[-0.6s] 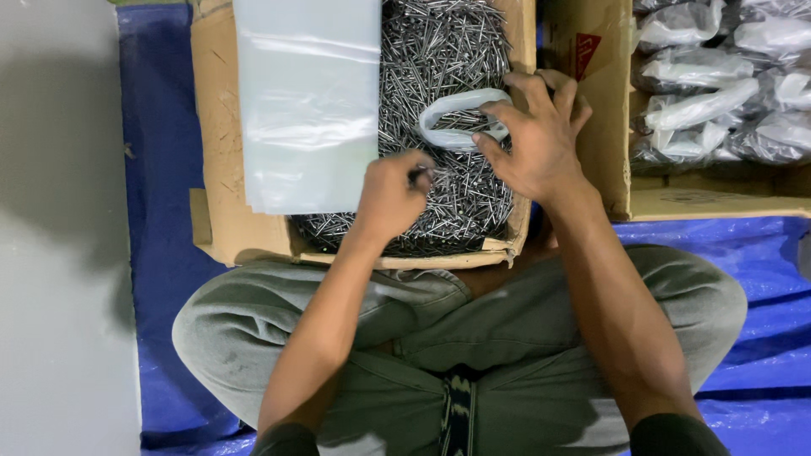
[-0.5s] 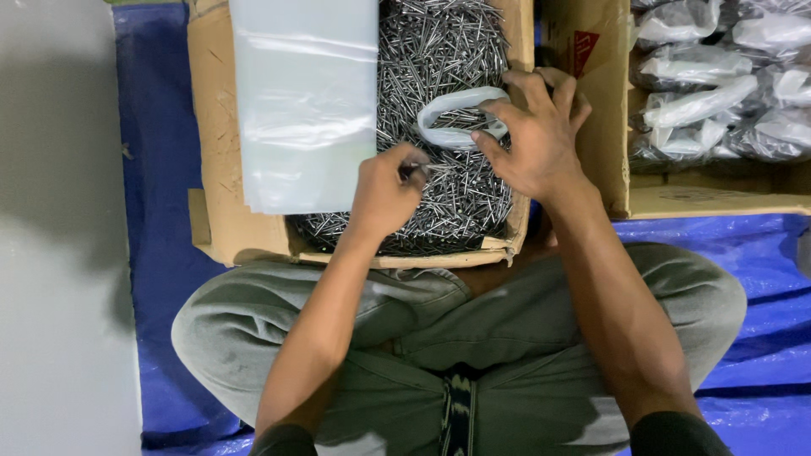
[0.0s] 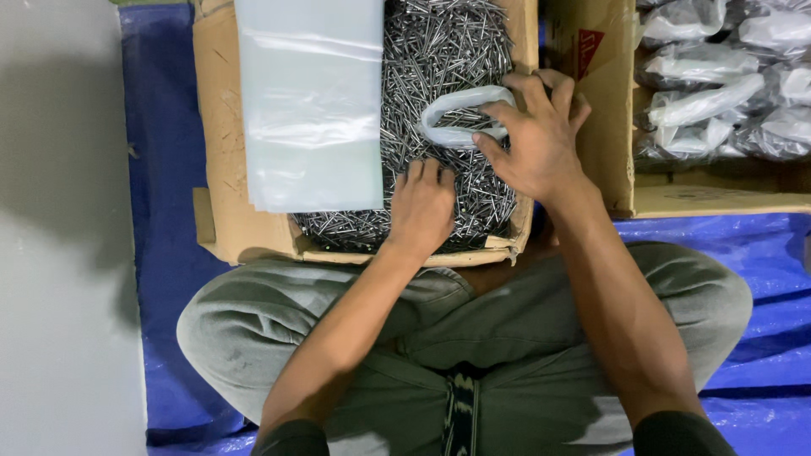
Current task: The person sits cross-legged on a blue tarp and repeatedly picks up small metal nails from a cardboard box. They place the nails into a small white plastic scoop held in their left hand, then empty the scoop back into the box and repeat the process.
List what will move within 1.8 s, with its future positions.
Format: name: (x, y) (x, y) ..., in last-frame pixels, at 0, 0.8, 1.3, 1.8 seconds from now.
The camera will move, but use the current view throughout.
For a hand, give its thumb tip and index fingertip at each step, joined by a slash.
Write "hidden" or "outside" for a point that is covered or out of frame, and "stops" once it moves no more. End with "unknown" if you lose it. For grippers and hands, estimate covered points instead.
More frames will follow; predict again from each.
small bunch of metal nails: hidden (424, 181) (437, 197) (433, 195)
left hand: (446, 215)/(445, 179) (436, 183)/(442, 174) (440, 173)/(447, 173) (427, 170)/(434, 167)
right hand: (477, 141)/(484, 114) (471, 171)/(468, 151) (454, 180)/(450, 169) (448, 199)/(448, 192)

